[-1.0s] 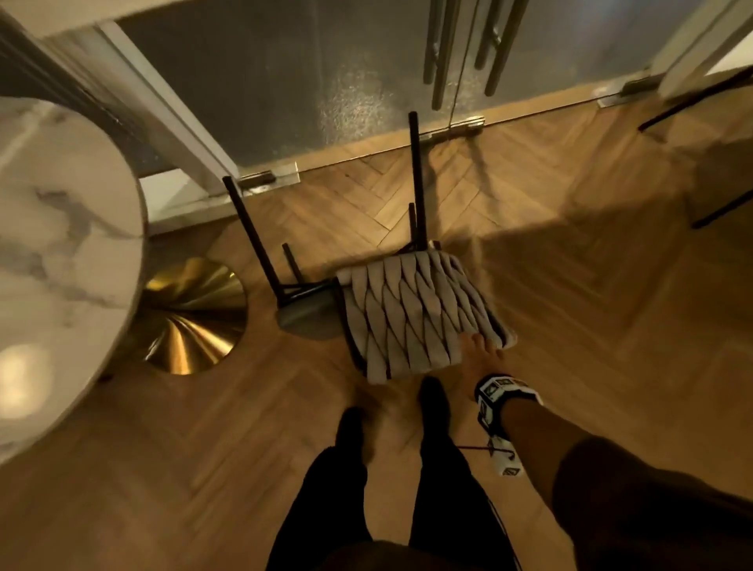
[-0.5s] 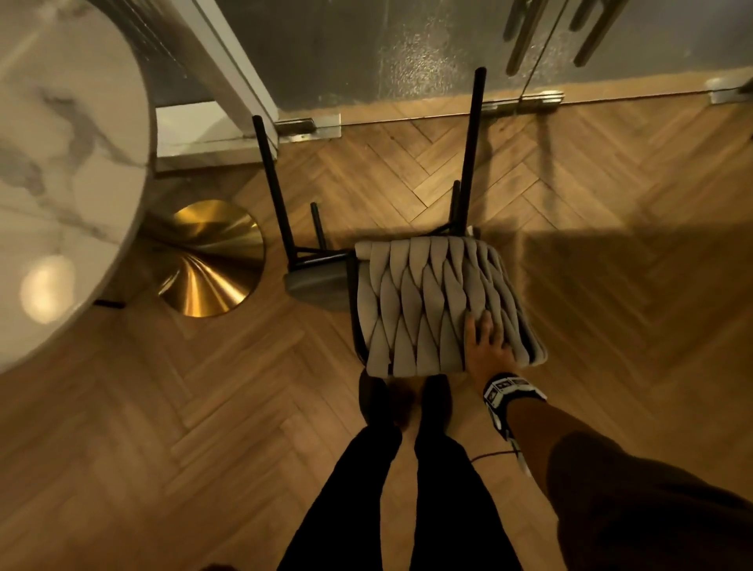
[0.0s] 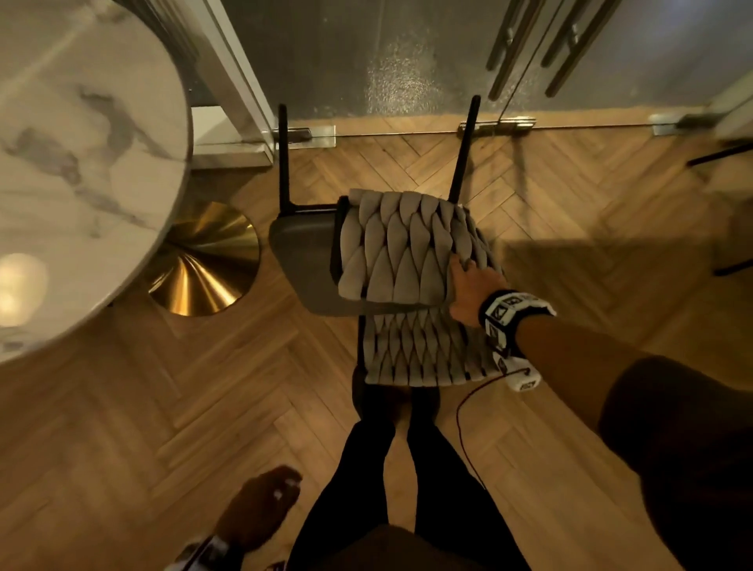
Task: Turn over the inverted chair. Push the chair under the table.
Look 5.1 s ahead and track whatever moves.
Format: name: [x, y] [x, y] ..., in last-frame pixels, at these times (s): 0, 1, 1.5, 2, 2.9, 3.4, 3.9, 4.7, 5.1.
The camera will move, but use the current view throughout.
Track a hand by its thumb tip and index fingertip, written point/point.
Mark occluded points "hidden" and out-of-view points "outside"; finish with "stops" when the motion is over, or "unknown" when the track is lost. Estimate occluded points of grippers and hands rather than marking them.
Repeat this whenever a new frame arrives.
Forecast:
grey chair with woven backrest: hidden [414, 242] [420, 224] [425, 206] [416, 230] [405, 240] [404, 219] [398, 210] [370, 186]

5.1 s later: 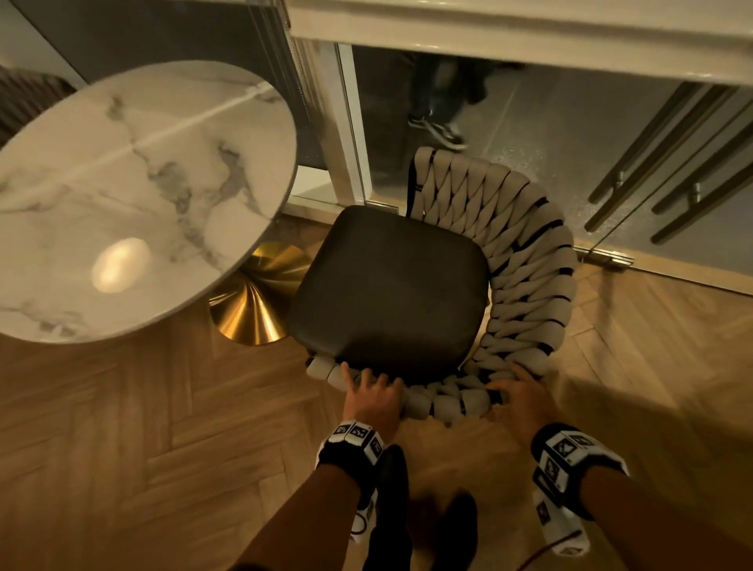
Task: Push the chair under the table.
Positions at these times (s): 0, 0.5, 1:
grey chair with woven backrest: [429, 290] [416, 264] [414, 256]
left hand: [403, 414]/[400, 385] [357, 364]/[360, 329] [351, 346]/[360, 325]
right hand: [488, 418]/[487, 389] [457, 379]/[468, 354] [471, 368]/[471, 340]

